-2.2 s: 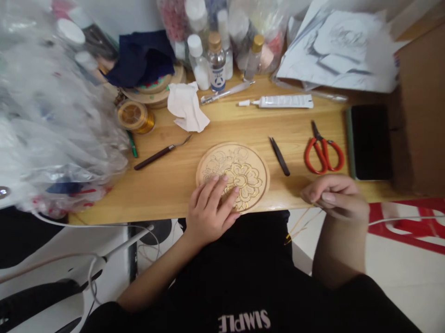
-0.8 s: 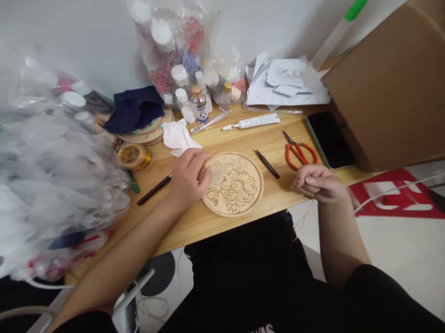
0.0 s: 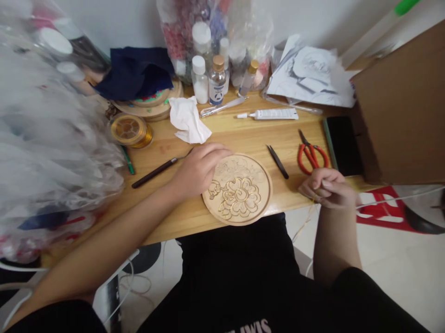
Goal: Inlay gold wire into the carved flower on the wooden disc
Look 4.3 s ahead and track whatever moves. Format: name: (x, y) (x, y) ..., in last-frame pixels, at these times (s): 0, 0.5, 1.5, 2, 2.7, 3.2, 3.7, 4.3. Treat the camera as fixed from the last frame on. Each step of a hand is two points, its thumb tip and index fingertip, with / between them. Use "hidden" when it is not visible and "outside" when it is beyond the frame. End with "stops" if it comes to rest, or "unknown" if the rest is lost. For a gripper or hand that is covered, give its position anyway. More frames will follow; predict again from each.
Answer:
thin piece of gold wire: (306, 218) (305, 218) (306, 217) (305, 219) (280, 184) (278, 179) (284, 177) (287, 153)
left hand: (213, 162)/(233, 156) (209, 161)/(226, 160) (218, 164)/(234, 157) (213, 162)/(229, 157) (217, 162)/(226, 159) (238, 185)/(222, 188) (225, 171)/(217, 185) (215, 163)/(210, 178)
right hand: (323, 180)/(315, 188) (322, 181)/(314, 187) (320, 181)/(312, 187) (323, 181)/(314, 187) (265, 157)/(264, 161) (255, 151)/(254, 155) (258, 153)/(254, 156) (266, 133)/(261, 129)

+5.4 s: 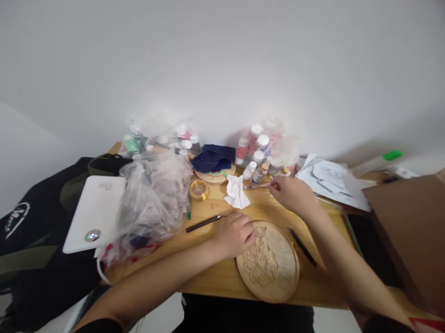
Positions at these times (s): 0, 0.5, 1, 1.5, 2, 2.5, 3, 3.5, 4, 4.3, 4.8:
thin piece of gold wire: (292, 211) (298, 261) (298, 261) (298, 261) (298, 261) hidden hidden hidden hidden hidden hidden
B-7000 glue tube: hidden (300, 200) (300, 212) (333, 230) (373, 242) (375, 253) (348, 252) (355, 261) (354, 280) (362, 282) (372, 292)
small white glue cap: hidden (273, 196) (271, 203) (282, 207) (296, 207) (322, 208) (377, 210) hidden hidden hidden hidden
left hand: (255, 229)/(248, 236) (255, 226)/(247, 235) (265, 223)/(266, 213) (290, 208)/(285, 207) (329, 214)/(327, 199) (418, 247)/(422, 245) (410, 246)/(415, 244) (378, 239)/(394, 247) (346, 228)/(363, 234) (348, 228)/(360, 230) (381, 239)/(382, 242)
right hand: (272, 185)/(270, 190) (308, 202)/(305, 196) (305, 214)/(302, 210) (346, 235)/(339, 228) (378, 251)/(379, 240) (372, 260)/(384, 247) (350, 275)/(349, 248) (376, 282)/(356, 262) (374, 278)/(334, 276) (377, 280)/(344, 285) (396, 295)/(345, 285)

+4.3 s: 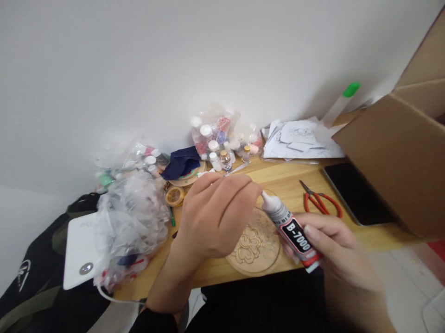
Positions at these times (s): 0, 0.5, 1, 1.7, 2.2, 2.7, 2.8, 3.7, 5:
B-7000 glue tube: (294, 236) (297, 243) (298, 247) (296, 238) (301, 249) (295, 240) (294, 240) (302, 249) (302, 248)
left hand: (248, 193)/(259, 191) (256, 196)/(264, 198) (259, 197)/(269, 199) (264, 200)/(269, 206) (265, 202)/(271, 206) (255, 203)/(263, 204) (255, 201)/(261, 204) (260, 200)/(266, 205) (259, 199)/(267, 201)
right hand: (300, 230)/(282, 244) (307, 239)/(278, 244) (311, 241)/(279, 252) (311, 265)/(285, 222) (311, 251)/(279, 231) (306, 249)/(284, 230) (304, 249)/(283, 229) (309, 250)/(285, 242) (329, 249)/(274, 224)

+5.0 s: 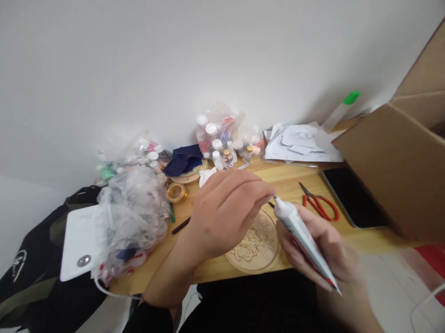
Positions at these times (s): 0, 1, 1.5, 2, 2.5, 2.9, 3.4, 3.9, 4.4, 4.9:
B-7000 glue tube: (305, 241) (315, 247) (314, 247) (312, 249) (311, 249) (313, 249) (316, 251) (315, 249) (312, 249) (304, 246)
left hand: (266, 193)/(273, 195) (266, 196)/(277, 198) (263, 196)/(273, 196) (265, 192)/(270, 191) (268, 196)/(275, 198) (256, 193)/(263, 213) (253, 189)/(273, 208) (274, 209)/(276, 206) (273, 197)/(279, 203) (275, 198)/(281, 207)
right hand: (331, 241)/(277, 220) (317, 227)/(277, 226) (310, 226)/(268, 221) (315, 233)/(279, 232) (314, 234)/(270, 223) (314, 234)/(273, 220) (318, 237)/(281, 232) (319, 237)/(270, 227) (318, 237)/(276, 230) (310, 239)/(267, 221)

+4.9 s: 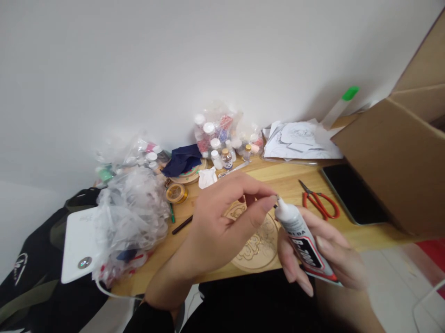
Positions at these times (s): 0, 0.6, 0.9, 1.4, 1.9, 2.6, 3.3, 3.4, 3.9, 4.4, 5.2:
B-7000 glue tube: (303, 244) (301, 242) (301, 242) (290, 236) (285, 234) (283, 233) (288, 234) (293, 238) (296, 239) (293, 237) (302, 232)
left hand: (272, 196)/(279, 205) (268, 197)/(273, 206) (266, 197)/(273, 205) (257, 195)/(266, 205) (258, 198)/(267, 205) (259, 196)/(265, 204) (264, 195)/(272, 205) (267, 195)/(273, 205) (272, 197)/(279, 199) (269, 196)/(273, 203) (259, 186)/(267, 196)
right hand: (308, 237)/(266, 219) (307, 235)/(268, 217) (306, 232)/(270, 216) (299, 241)/(278, 212) (293, 244)/(275, 212) (291, 242)/(273, 212) (299, 238)/(273, 216) (305, 237)/(271, 221) (305, 232)/(270, 223) (303, 235)/(268, 224) (320, 234)/(281, 209)

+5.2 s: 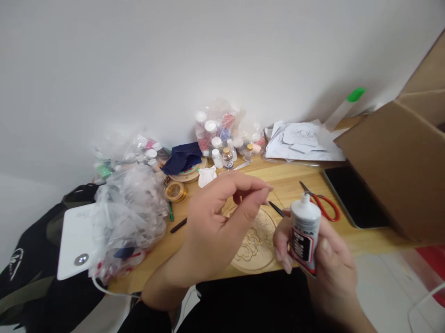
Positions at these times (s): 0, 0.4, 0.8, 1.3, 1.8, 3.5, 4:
B-7000 glue tube: (305, 236) (304, 235) (302, 235) (298, 180) (285, 190) (253, 179) (253, 179)
left hand: (262, 188)/(270, 198) (270, 196)/(279, 196) (267, 188)/(279, 213) (271, 193)/(276, 198) (239, 166)/(256, 184) unknown
right hand: (324, 240)/(283, 212) (322, 240)/(283, 212) (319, 238)/(282, 212) (288, 185)/(291, 173) (279, 192)/(277, 185) (270, 212)/(273, 227) (293, 199)/(287, 206)

